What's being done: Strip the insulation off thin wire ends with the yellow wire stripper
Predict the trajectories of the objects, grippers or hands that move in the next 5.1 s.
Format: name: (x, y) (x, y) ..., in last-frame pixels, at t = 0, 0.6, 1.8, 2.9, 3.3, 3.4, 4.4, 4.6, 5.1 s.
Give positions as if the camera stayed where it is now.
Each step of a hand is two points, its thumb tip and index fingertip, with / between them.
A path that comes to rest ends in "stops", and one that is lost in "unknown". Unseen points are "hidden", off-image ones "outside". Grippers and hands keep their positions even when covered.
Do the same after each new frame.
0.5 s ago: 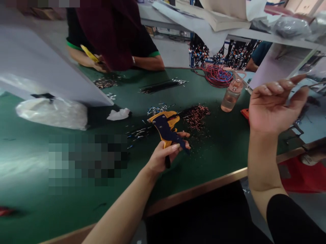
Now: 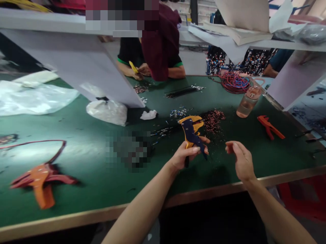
yellow and navy wire stripper: (191, 131) (193, 133) (198, 135) (200, 137) (201, 138) (200, 137) (199, 138) (196, 134) (202, 141)
thin black wire: (237, 146) (222, 132) (231, 143) (228, 147) (227, 146) (227, 146) (227, 144) (232, 137) (229, 132)
left hand: (199, 150)/(207, 141) (200, 153)/(206, 146) (204, 154)/(210, 145) (206, 155)/(211, 147) (206, 156)/(212, 149) (207, 156)/(211, 149) (211, 149)/(201, 158) (208, 150)/(205, 149) (208, 160)/(210, 152)
right hand: (230, 144)/(223, 147) (211, 128)/(213, 134) (221, 143)/(215, 141) (219, 151)/(213, 148) (218, 149)/(211, 148) (218, 149)/(212, 149) (219, 148)/(212, 148) (225, 139)/(219, 140) (226, 130)/(223, 133)

